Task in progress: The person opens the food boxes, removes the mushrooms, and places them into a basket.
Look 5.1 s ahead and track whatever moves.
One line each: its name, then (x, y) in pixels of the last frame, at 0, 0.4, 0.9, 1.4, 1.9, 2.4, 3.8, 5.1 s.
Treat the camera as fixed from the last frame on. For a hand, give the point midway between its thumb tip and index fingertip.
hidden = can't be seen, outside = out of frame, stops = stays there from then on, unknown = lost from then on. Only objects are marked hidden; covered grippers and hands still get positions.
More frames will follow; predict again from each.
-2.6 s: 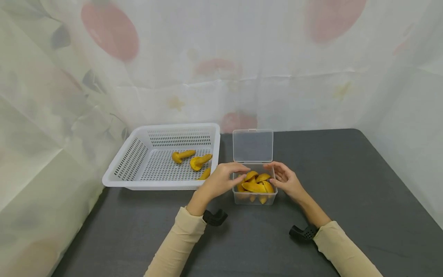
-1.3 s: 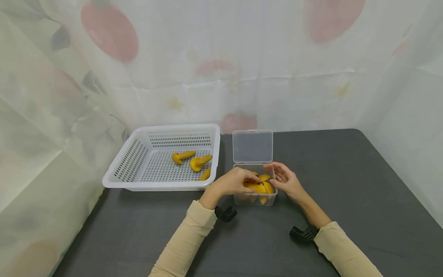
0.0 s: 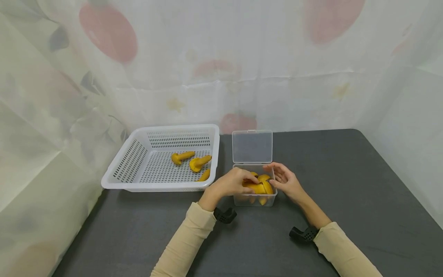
yellow mushroom: (260, 188) (258, 185) (253, 178) (240, 170) (222, 165) (201, 163) (175, 173) (175, 173)
left hand: (253, 189) (251, 186) (246, 179) (233, 172) (214, 168) (194, 166) (198, 172) (232, 175)

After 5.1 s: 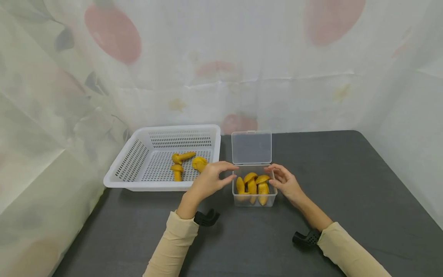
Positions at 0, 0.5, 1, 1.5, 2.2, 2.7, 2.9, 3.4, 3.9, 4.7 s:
yellow mushroom: (251, 186) (251, 186) (251, 186) (253, 187) (253, 187) (254, 182) (254, 181) (251, 179) (249, 175) (235, 168)
left hand: (233, 174) (243, 181) (249, 182) (251, 178) (251, 178) (250, 173) (249, 171) (248, 168) (244, 163) (228, 157)

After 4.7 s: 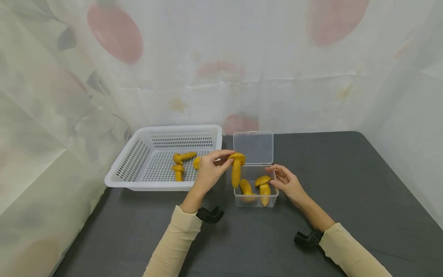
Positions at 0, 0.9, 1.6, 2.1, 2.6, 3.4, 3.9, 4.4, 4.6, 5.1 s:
yellow mushroom: (237, 168) (212, 162) (196, 160) (182, 173) stops
left hand: (230, 157) (202, 151) (184, 150) (182, 154) (187, 154) (226, 167) (237, 171) (248, 172) (251, 173) (260, 176)

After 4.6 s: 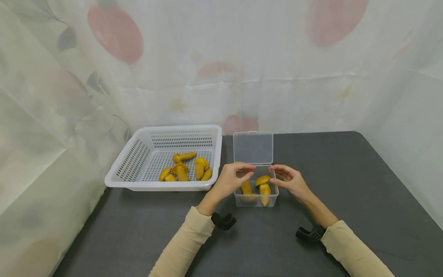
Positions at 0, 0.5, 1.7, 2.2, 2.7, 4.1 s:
yellow mushroom: (264, 189) (264, 189) (265, 189) (264, 189) (263, 184) (244, 167)
left hand: (251, 173) (260, 176) (260, 182) (261, 182) (259, 178) (235, 160)

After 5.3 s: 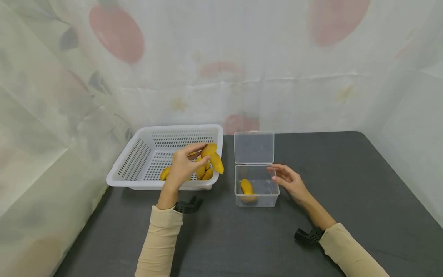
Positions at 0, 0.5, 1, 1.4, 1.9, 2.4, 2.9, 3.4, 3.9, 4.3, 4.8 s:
yellow mushroom: (214, 158) (200, 159) (192, 172) stops
yellow mushroom: (247, 190) (247, 190) (247, 190) (247, 190) (247, 190) (247, 190) (247, 190) (247, 190) (247, 190) (258, 190) (262, 186)
left hand: (203, 152) (189, 153) (184, 154) (195, 155) (207, 158) (223, 163) (236, 169) (254, 177) (259, 175) (263, 176) (260, 180)

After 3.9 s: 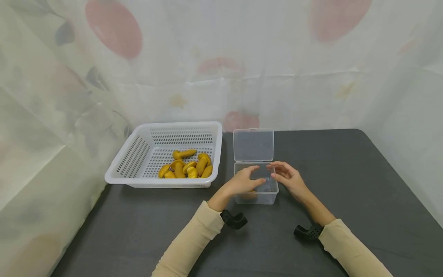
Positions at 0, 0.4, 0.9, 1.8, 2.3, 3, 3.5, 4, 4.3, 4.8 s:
yellow mushroom: (248, 195) (258, 189) (262, 185) (264, 185) (263, 185) (263, 182) (260, 177) (258, 171) (258, 168) (258, 165)
left hand: (259, 173) (262, 174) (259, 178) (263, 184) (262, 184) (260, 179) (257, 174) (254, 169) (254, 167) (253, 163)

